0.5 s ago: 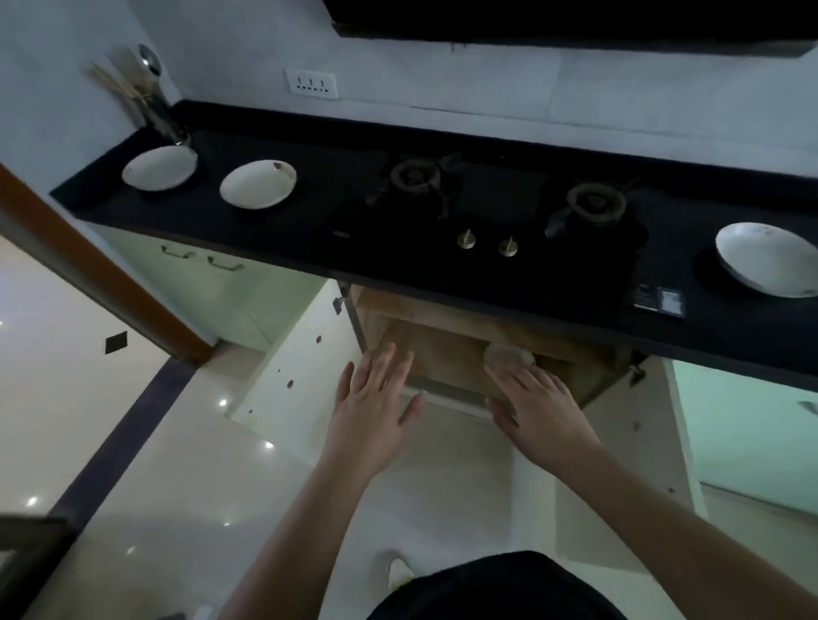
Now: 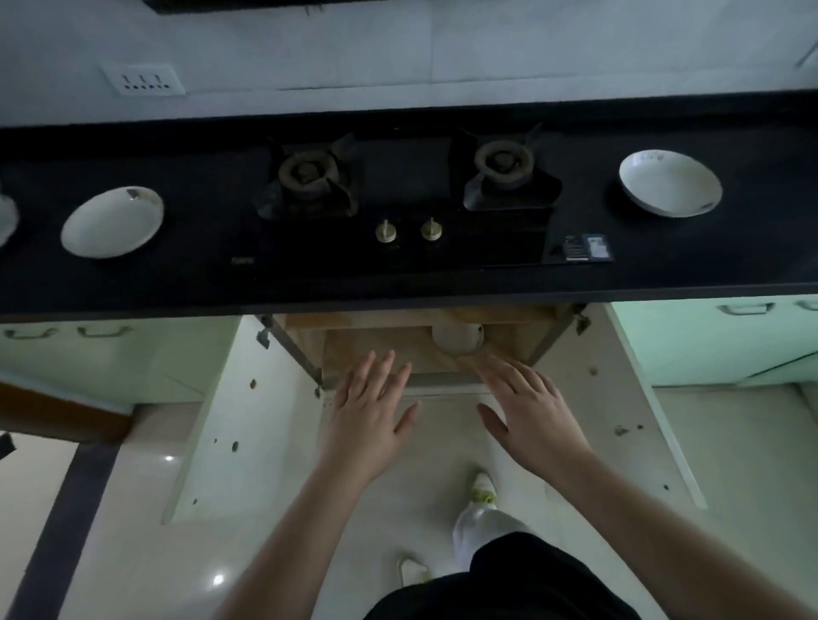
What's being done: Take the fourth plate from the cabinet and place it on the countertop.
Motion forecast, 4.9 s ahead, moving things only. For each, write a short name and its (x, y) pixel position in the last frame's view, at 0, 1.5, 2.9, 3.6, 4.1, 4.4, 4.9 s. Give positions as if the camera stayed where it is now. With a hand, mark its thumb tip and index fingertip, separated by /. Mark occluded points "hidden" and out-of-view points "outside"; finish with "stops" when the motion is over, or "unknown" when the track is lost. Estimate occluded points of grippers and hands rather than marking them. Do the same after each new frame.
white plate with "Life" lettering and cartoon rim: (458, 335) (458, 335) (458, 342) (453, 355) (438, 375) (423, 390) (393, 430)
left hand: (417, 401)/(405, 357) (440, 358)/(439, 339) (425, 331)/(438, 338) (417, 347)/(429, 350) (400, 371)/(414, 372) (380, 392)/(397, 389) (341, 437)/(353, 423)
right hand: (479, 406)/(481, 370) (473, 354)/(474, 337) (489, 327)/(480, 327) (478, 339)/(472, 341) (464, 361)/(461, 366) (459, 376)/(452, 379) (456, 397)/(439, 407)

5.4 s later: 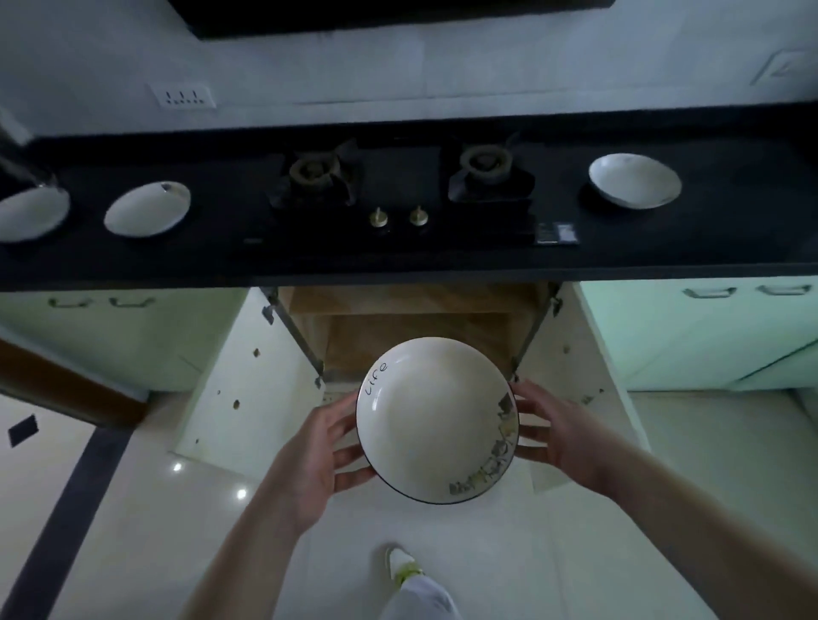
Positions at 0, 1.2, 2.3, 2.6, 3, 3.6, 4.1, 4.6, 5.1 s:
white plate with "Life" lettering and cartoon rim: (437, 421) outside outside outside outside outside (801, 172) (802, 169) (794, 170)
left hand: (355, 400)/(371, 391) outside outside outside (791, 183)/(803, 170) (770, 168)/(765, 163) (750, 172)/(739, 168) (748, 176)/(741, 167) (743, 172)/(731, 169)
right hand: (516, 386)/(495, 395) outside outside outside outside outside outside outside outside

